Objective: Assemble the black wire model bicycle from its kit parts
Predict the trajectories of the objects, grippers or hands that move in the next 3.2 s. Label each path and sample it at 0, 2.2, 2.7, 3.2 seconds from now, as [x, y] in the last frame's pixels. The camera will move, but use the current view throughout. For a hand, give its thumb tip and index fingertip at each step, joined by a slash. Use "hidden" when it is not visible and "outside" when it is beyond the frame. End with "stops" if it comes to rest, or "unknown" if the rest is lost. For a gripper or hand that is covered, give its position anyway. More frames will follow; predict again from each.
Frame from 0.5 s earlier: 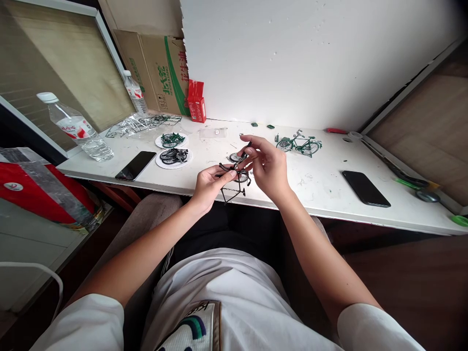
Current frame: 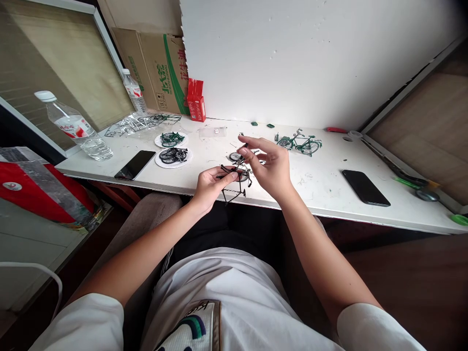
black model bicycle frame: [235, 182] [224, 185] [195, 169] [195, 170]
left hand: [238, 173]/[236, 168] [228, 179]/[224, 172] [200, 159]/[193, 154] [198, 161]/[192, 154]

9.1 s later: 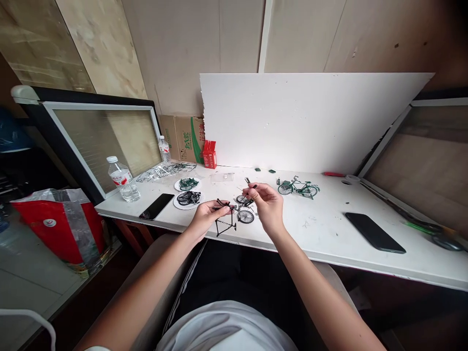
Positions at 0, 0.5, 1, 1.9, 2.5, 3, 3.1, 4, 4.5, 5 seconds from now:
black model bicycle frame: [225, 215] [228, 207] [227, 209] [226, 206] [227, 203] [224, 201] [222, 201] [215, 201] [221, 202] [221, 198]
small thin screwdriver: [251, 187] [249, 185] [247, 186] [244, 185] [243, 193] [241, 196] [241, 195] [238, 195] [240, 197] [236, 196]
left hand: [230, 208]/[229, 203] [233, 200]/[235, 196] [233, 201]/[235, 196] [234, 201]/[233, 196] [235, 202]/[233, 197] [229, 200]/[229, 194] [230, 201]/[230, 195] [224, 201]/[229, 192] [225, 202]/[232, 195] [221, 199]/[228, 192]
right hand: [249, 189]/[250, 188] [247, 183]/[247, 185] [245, 185]/[243, 186] [244, 188]/[243, 177] [244, 188]/[247, 190] [244, 196]/[242, 198] [244, 196]/[243, 199] [244, 198]/[238, 196] [241, 197]/[241, 203] [239, 195]/[238, 200]

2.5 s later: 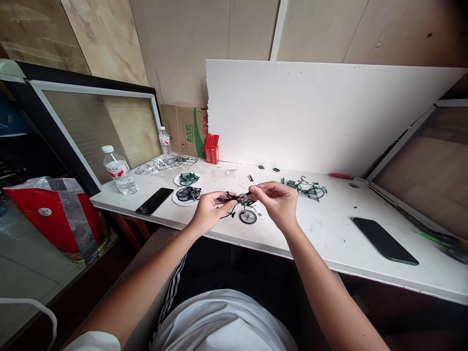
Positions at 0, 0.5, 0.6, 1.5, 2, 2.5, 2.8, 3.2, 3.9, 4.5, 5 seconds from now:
black model bicycle frame: [230, 203] [227, 200] [225, 200] [218, 200] [225, 202] [224, 196] [218, 197] [220, 200] [222, 198] [222, 200] [225, 198]
small thin screwdriver: [249, 193] [247, 195] [246, 195] [244, 195] [245, 197] [240, 195] stops
left hand: [239, 201]/[236, 195] [233, 200]/[232, 193] [234, 201]/[233, 194] [228, 201]/[234, 191] [228, 202]/[237, 195] [224, 198]/[232, 191] [223, 198]/[230, 191] [223, 200]/[232, 192] stops
right hand: [251, 187]/[253, 189] [250, 197]/[247, 198] [250, 196]/[249, 199] [251, 199]/[244, 196] [248, 198]/[246, 204] [244, 195]/[242, 200] [241, 199]/[241, 201] [242, 197]/[239, 202] [243, 194]/[240, 198] [239, 196]/[236, 201] [239, 193]/[238, 202]

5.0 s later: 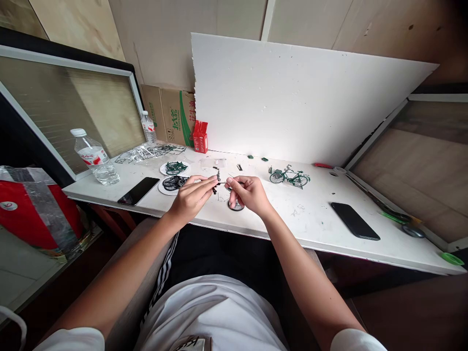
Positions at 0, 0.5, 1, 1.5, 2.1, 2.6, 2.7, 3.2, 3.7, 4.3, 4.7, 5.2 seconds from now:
black model bicycle frame: [213, 184] [210, 182] [209, 181] [206, 178] [206, 180] [203, 177] [200, 176] [207, 192] [210, 189] [201, 192] stops
small thin screwdriver: [227, 182] [225, 181] [223, 183] [223, 183] [225, 184] [221, 183] [224, 178] [243, 170] [245, 170] [246, 175] [269, 188] hidden
left hand: [211, 189]/[222, 181] [210, 186]/[218, 175] [208, 187]/[217, 180] [207, 190]/[213, 182] [209, 192]/[211, 189] [205, 189]/[206, 185] [204, 184]/[201, 175] [209, 176]/[205, 168] [209, 177]/[208, 172] [203, 179]/[203, 177] [204, 184]/[201, 182] [206, 188]/[203, 183]
right hand: [227, 179]/[226, 189] [231, 183]/[223, 184] [226, 183]/[222, 194] [227, 183]/[227, 188] [232, 186]/[231, 189] [227, 185]/[227, 189] [233, 180]/[232, 186] [217, 191]/[236, 186] [218, 189]/[239, 186] [250, 176]/[249, 187] [272, 188]/[272, 191] [240, 197]/[243, 184]

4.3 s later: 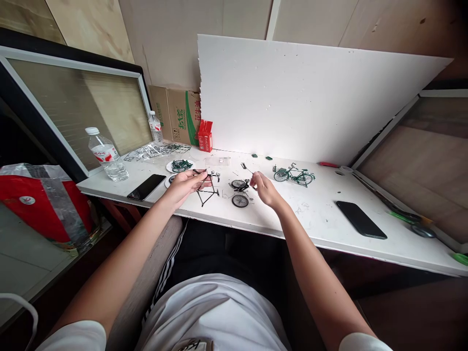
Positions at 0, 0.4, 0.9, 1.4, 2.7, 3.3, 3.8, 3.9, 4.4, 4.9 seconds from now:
black model bicycle frame: [206, 187] [202, 190] [205, 188] [210, 190] [208, 183] [210, 182] [212, 177] [211, 179] [206, 180] [205, 183]
black spoked model wheel: [240, 201] [240, 201] [240, 201] [241, 197] [230, 190] [223, 192] [229, 189] [227, 189] [235, 188] [225, 191]
small thin screwdriver: [250, 172] [273, 186] hidden hidden hidden hidden hidden hidden hidden hidden
left hand: [208, 174]/[208, 173] [209, 180]/[206, 179] [211, 184]/[207, 180] [217, 184]/[216, 182] [215, 191]/[223, 189] [212, 187]/[215, 175] [215, 187]/[220, 179] [216, 184]/[220, 180] [208, 181]/[212, 178] [214, 187]/[214, 182]
right hand: [254, 172]/[253, 184] [276, 186]/[276, 189] [244, 194]/[247, 181] [238, 202]/[238, 191] [231, 184]/[229, 185] [225, 188]/[225, 190] [231, 184]/[229, 186] [229, 185]/[228, 188] [236, 182]/[238, 190] [228, 186]/[230, 191]

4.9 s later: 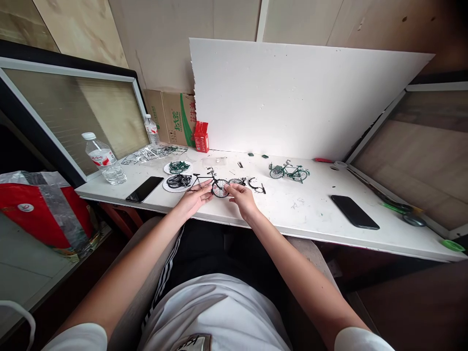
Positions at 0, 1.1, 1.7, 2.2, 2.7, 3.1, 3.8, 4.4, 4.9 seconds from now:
right hand: [225, 184]/[226, 189] [252, 174]/[251, 177] [262, 183]/[254, 180] [249, 191]/[246, 192] [254, 204]/[252, 201] [254, 203]/[250, 202] [236, 197]/[238, 198] [226, 207]/[224, 207] [226, 207]/[224, 208]

